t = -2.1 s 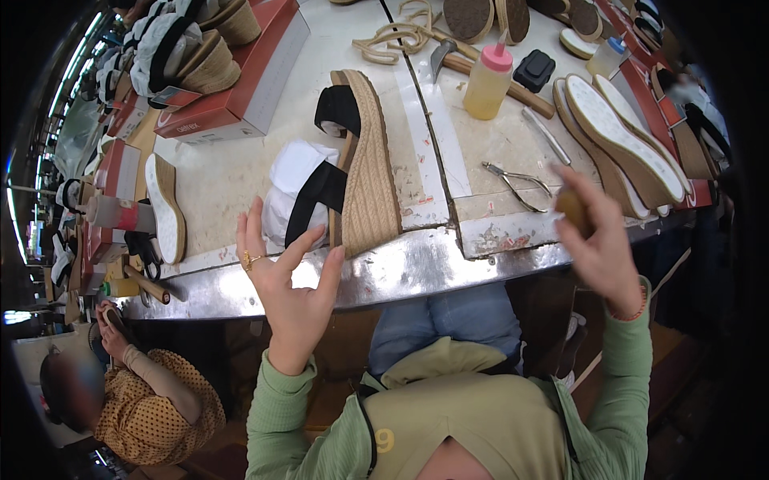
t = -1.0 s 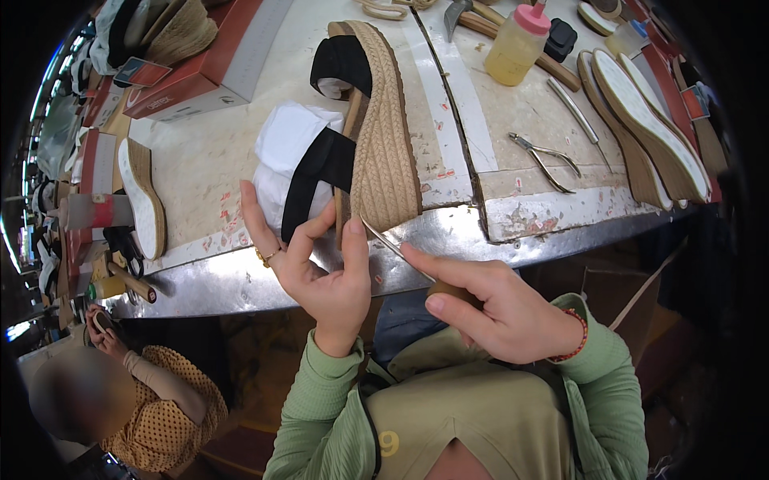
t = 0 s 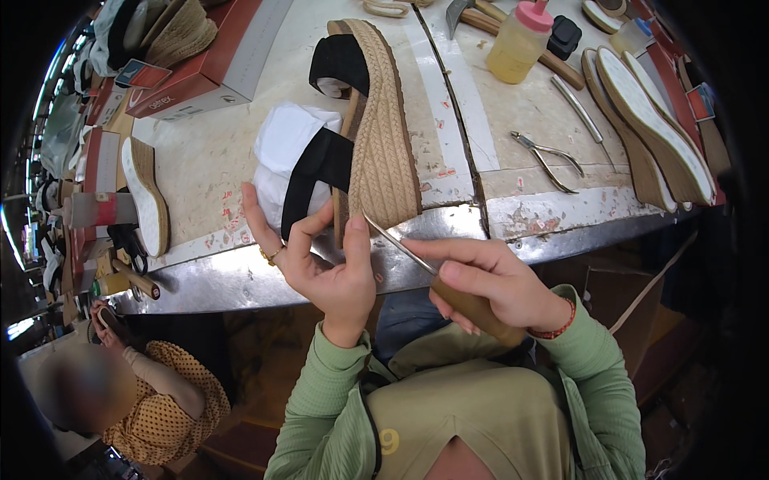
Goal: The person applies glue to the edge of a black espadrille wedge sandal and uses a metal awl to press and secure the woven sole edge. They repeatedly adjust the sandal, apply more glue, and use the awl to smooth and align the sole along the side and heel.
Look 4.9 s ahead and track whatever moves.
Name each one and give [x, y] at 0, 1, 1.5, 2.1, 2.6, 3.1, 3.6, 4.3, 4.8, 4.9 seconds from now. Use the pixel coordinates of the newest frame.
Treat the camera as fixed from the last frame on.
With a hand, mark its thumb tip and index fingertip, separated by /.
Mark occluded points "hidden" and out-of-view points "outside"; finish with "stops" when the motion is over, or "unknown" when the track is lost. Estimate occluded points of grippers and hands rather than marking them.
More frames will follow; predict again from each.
metal awl with wooden handle: [437, 276] [429, 260] [440, 263] [434, 275] [437, 266] [430, 254] [404, 257] [421, 275] stops
right hand: [441, 269]/[402, 247] [437, 289]/[409, 236] [431, 278]/[404, 237] [431, 284]/[404, 244] [435, 268]/[398, 238] [436, 272]/[400, 225] [409, 293]/[388, 248] [418, 280]/[387, 246] [421, 288]/[391, 247] [420, 290]/[392, 249]

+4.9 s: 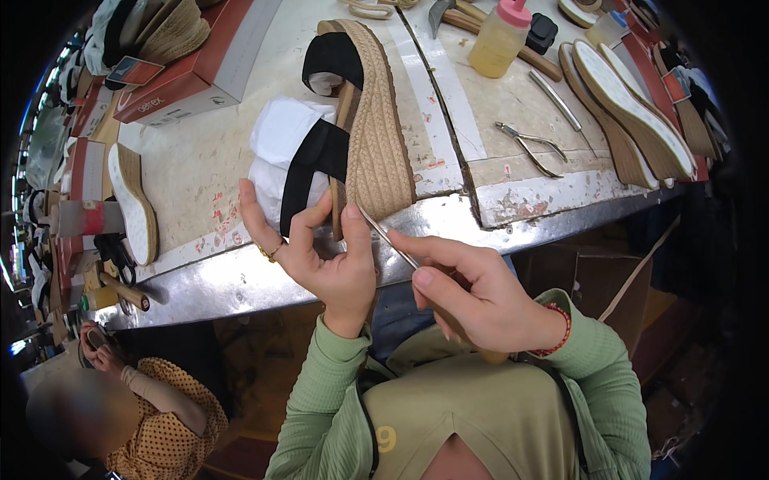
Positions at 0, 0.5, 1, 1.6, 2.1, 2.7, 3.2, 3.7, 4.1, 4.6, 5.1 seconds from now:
metal awl with wooden handle: [421, 269] [422, 269] [422, 263] [449, 255] [436, 241] [427, 254] [422, 256] [415, 249] [432, 257] [421, 257] [422, 264]
left hand: [348, 209]/[335, 204] [349, 208]/[337, 204] [348, 208]/[341, 201] [346, 198]/[333, 199] [333, 207]/[325, 203] [341, 202]/[331, 206] [341, 204]/[332, 210] [337, 203]/[331, 209] [336, 203]/[328, 201] [340, 203]/[330, 205] [345, 205]/[333, 206]
right hand: [419, 278]/[388, 240] [423, 279]/[392, 240] [416, 274]/[388, 236] [446, 267]/[415, 229] [436, 245]/[398, 215] [430, 264]/[397, 232] [424, 265]/[389, 229] [419, 267]/[389, 228] [433, 262]/[401, 233] [422, 265]/[390, 238] [422, 271]/[390, 238]

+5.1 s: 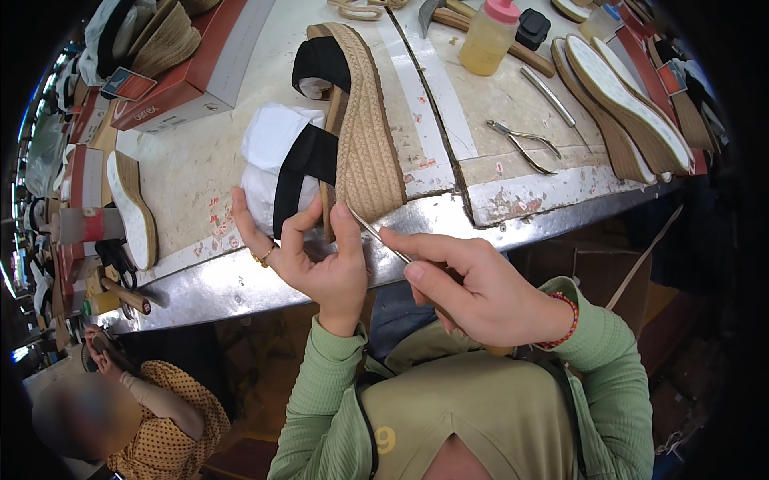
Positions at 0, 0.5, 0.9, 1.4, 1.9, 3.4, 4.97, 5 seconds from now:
black-strapped espadrille wedge sandal: [338, 139] [337, 138] [335, 135] [342, 132] [344, 131] [357, 170] [357, 183] [358, 182]
metal awl with wooden handle: [413, 264] [411, 258] [437, 216] [420, 213] [406, 218] [457, 249] [441, 258] [440, 258]
left hand: [337, 207]/[325, 208] [335, 203]/[325, 206] [346, 198]/[301, 194] [341, 186]/[319, 116] [346, 188]/[327, 120] [357, 240]/[330, 158] [365, 208]/[324, 171] [365, 208]/[324, 171]
right hand: [413, 271]/[381, 239] [410, 266]/[375, 223] [436, 218]/[403, 183] [415, 218]/[384, 184] [406, 228]/[377, 188] [459, 260]/[423, 215] [444, 288]/[426, 238] [443, 291]/[426, 241]

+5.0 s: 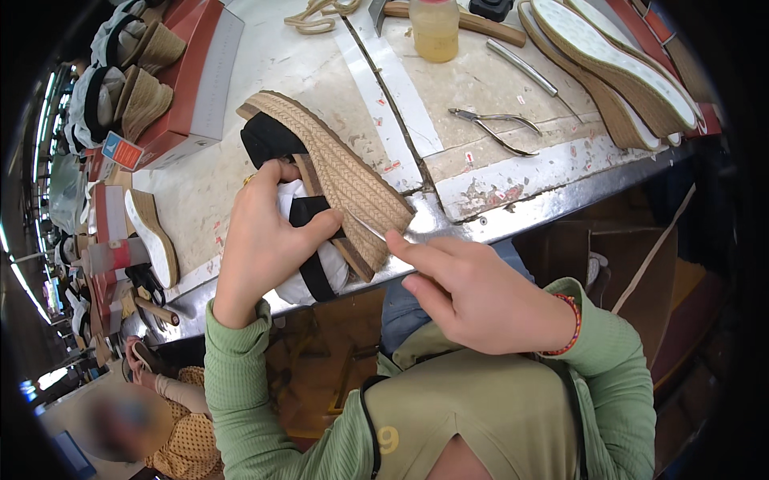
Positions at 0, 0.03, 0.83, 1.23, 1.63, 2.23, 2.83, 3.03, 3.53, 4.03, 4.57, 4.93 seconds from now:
metal awl with wooden handle: [408, 256] [408, 255] [391, 257] [403, 260] [390, 261] [418, 238] [412, 241] [403, 240] [405, 237] [416, 241] [403, 228] [403, 232]
left hand: [334, 214]/[297, 184] [334, 214]/[297, 184] [333, 209]/[300, 176] [332, 207]/[303, 166] [335, 209]/[305, 167] [329, 199]/[308, 171] [324, 195]/[312, 174] [331, 195]/[316, 171] [328, 193]/[312, 169] [327, 188]/[311, 167] [326, 181]/[306, 168] [326, 180]/[306, 167]
right hand: [413, 285]/[392, 236] [414, 288]/[394, 239] [417, 306]/[390, 243] [404, 288]/[387, 237] [397, 307]/[385, 249] [421, 254]/[395, 205] [414, 264]/[384, 217] [410, 262]/[384, 218] [408, 255]/[385, 209] [420, 256]/[392, 209] [400, 243]/[377, 198] [404, 247]/[383, 204]

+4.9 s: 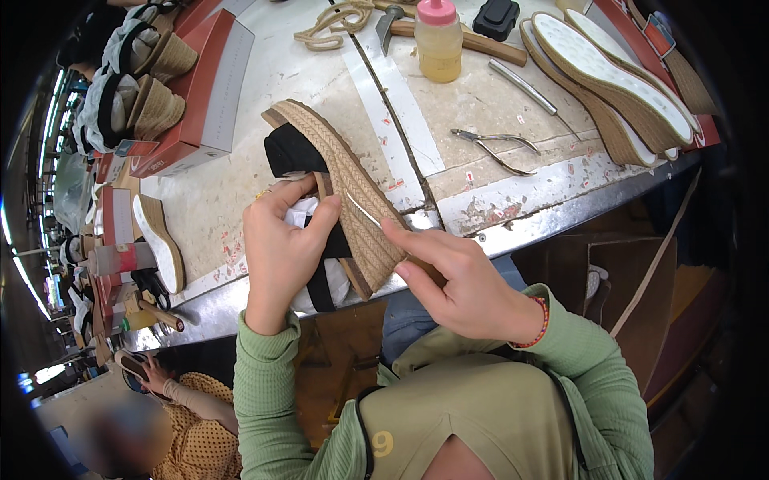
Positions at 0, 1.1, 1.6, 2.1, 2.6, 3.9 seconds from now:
metal awl with wooden handle: [406, 252] [410, 260] [403, 249] [379, 240] [405, 245] [377, 231]
left hand: [333, 201]/[314, 187] [333, 199]/[318, 184] [334, 195]/[316, 186] [334, 194]/[323, 188] [331, 192]/[315, 189] [330, 184]/[313, 190]
right hand: [407, 267]/[387, 225] [404, 277]/[390, 232] [395, 260]/[380, 218] [386, 279]/[373, 227] [399, 267]/[387, 218] [386, 273]/[377, 225]

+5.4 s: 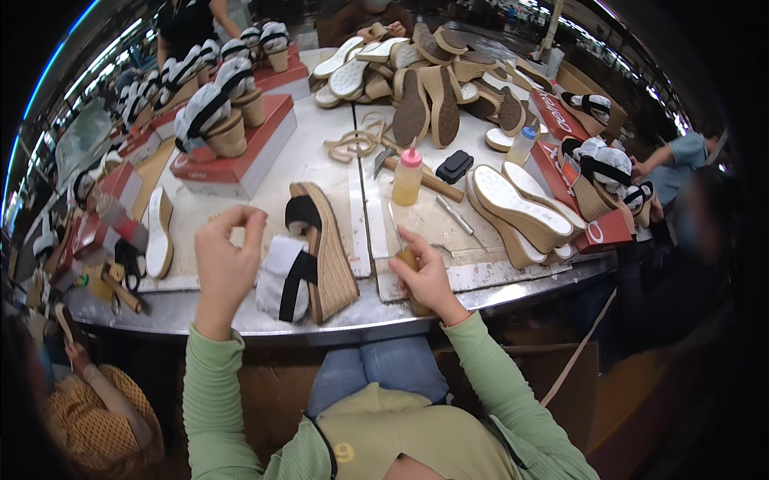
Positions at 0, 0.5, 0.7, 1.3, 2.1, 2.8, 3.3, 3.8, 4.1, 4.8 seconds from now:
black-strapped espadrille wedge sandal: [312, 256] [312, 256] [312, 256] [312, 256] [312, 256] [312, 256] [311, 257] [302, 231] [302, 220] [288, 228]
metal awl with wooden handle: [405, 252] [413, 251] [414, 251] [412, 253] [417, 245] [414, 241] [411, 258] [416, 261] [418, 261] [383, 248]
left hand: [260, 218]/[258, 224] [233, 322]/[236, 328] [313, 346]/[301, 339] [253, 296]/[238, 290] [245, 284]/[220, 279] [238, 283]/[219, 277] [304, 305]/[284, 235] [289, 280]/[268, 213] [289, 271]/[265, 203] [272, 255]/[279, 189]
right hand: [391, 263]/[397, 228] [396, 260]/[401, 236] [397, 260]/[402, 236] [398, 259]/[403, 239] [402, 252]/[405, 235] [398, 249]/[401, 235] [395, 269]/[400, 249] [401, 272]/[403, 253] [403, 272]/[405, 253] [385, 266]/[380, 231]

